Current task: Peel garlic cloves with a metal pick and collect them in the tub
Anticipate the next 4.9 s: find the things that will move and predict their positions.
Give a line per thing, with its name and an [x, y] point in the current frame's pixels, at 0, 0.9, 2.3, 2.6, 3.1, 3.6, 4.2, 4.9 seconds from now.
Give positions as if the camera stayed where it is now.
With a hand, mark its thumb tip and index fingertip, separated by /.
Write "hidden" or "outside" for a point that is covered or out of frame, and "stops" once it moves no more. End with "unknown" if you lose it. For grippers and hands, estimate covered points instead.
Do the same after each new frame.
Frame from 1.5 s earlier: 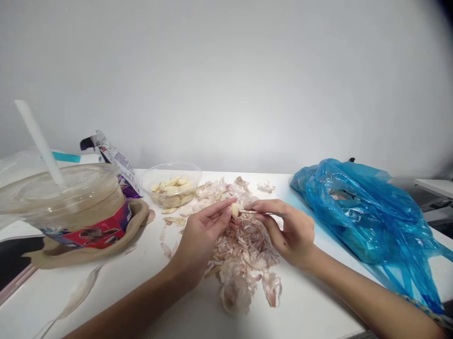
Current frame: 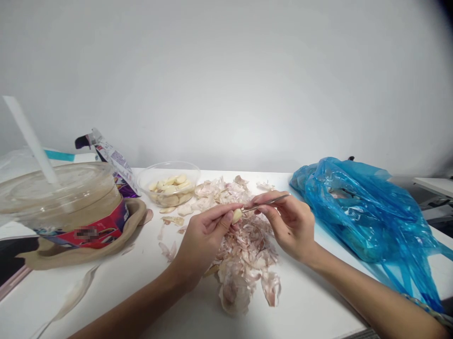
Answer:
thin metal pick: [265, 202] [265, 205] [264, 212] stops
right hand: [263, 208]/[255, 206] [261, 211]/[256, 208] [263, 215]/[253, 212] [264, 215]/[254, 213] [264, 215]/[254, 213] [263, 216]/[251, 216] [262, 215]/[252, 215] [266, 216]/[255, 216]

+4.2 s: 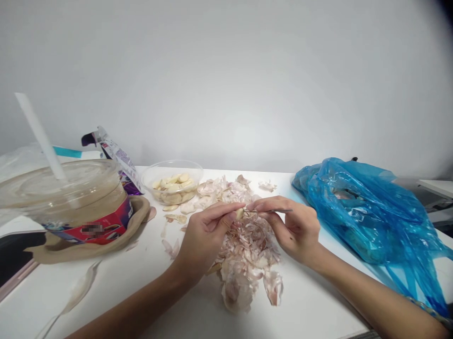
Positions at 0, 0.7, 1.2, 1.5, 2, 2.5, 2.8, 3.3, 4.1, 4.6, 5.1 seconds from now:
pale garlic clove: [239, 214] [241, 214] [241, 211] [240, 211] [236, 207] [231, 204] [233, 205] [234, 207] stops
thin metal pick: [267, 211] [267, 213] [266, 215] [265, 216] [259, 217] [256, 219] [259, 212] [262, 214] [267, 216] stops
left hand: [239, 213]/[245, 205] [245, 214]/[246, 206] [243, 212]/[244, 204] [243, 212]/[242, 204] [236, 208]/[236, 198] [232, 205]/[232, 196] [233, 206]/[232, 197] [236, 208]/[236, 198] stops
right hand: [266, 214]/[255, 213] [269, 215]/[258, 214] [268, 216]/[256, 217] [268, 217]/[255, 216] [264, 218]/[251, 217] [259, 220]/[246, 222] [264, 216]/[252, 212] [262, 218]/[251, 213] [263, 217]/[254, 216] [263, 219]/[254, 218] [262, 219]/[251, 219]

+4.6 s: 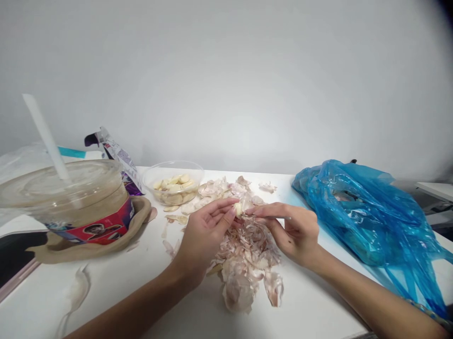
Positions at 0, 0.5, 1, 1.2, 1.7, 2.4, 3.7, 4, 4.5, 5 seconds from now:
thin metal pick: [267, 218] [266, 218] [261, 217] [258, 215] [267, 210] [268, 210] [272, 211] [271, 211] [272, 212] [271, 218]
left hand: [239, 209]/[239, 202] [237, 209]/[237, 201] [233, 204]/[231, 195] [234, 206]/[233, 196] [238, 208]/[239, 200] [239, 211]/[242, 202] [240, 213]/[242, 206] stops
right hand: [264, 220]/[256, 218] [263, 220]/[253, 220] [263, 219]/[252, 219] [263, 218]/[251, 217] [263, 215]/[257, 209] [266, 215]/[258, 210] [266, 216]/[263, 209] [266, 216]/[260, 210] [265, 217]/[261, 211] [267, 221]/[259, 218]

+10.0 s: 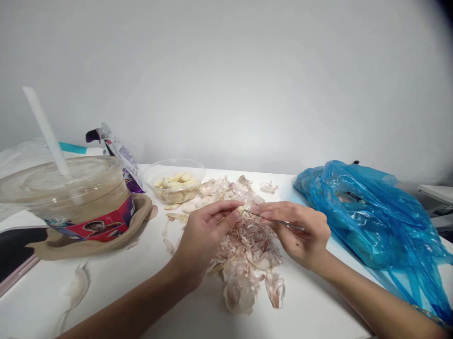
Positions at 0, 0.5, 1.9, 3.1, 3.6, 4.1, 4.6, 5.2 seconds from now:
thin metal pick: [275, 220] [274, 215] [267, 215] [261, 205] [263, 208] [263, 213] stops
right hand: [269, 221]/[261, 221] [268, 219]/[263, 214] [266, 216]/[257, 217] [265, 210]/[258, 206] [266, 214]/[261, 208] [267, 216]/[261, 214] [267, 216]/[260, 214] [268, 217]/[258, 217]

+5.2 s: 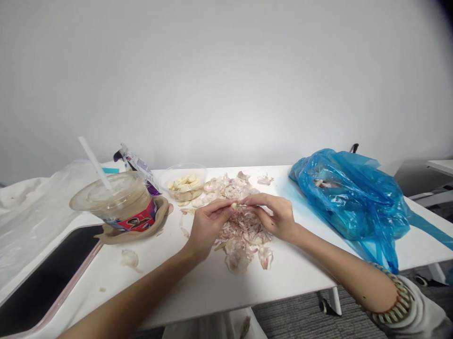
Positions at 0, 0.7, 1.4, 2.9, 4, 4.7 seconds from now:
thin metal pick: [250, 205] [252, 208] [253, 206] [251, 207] [248, 221] [251, 205]
right hand: [254, 206]/[245, 207] [255, 208]/[245, 211] [249, 210]/[248, 208] [253, 207]/[247, 209] [249, 219]/[239, 221] [251, 210]/[249, 208]

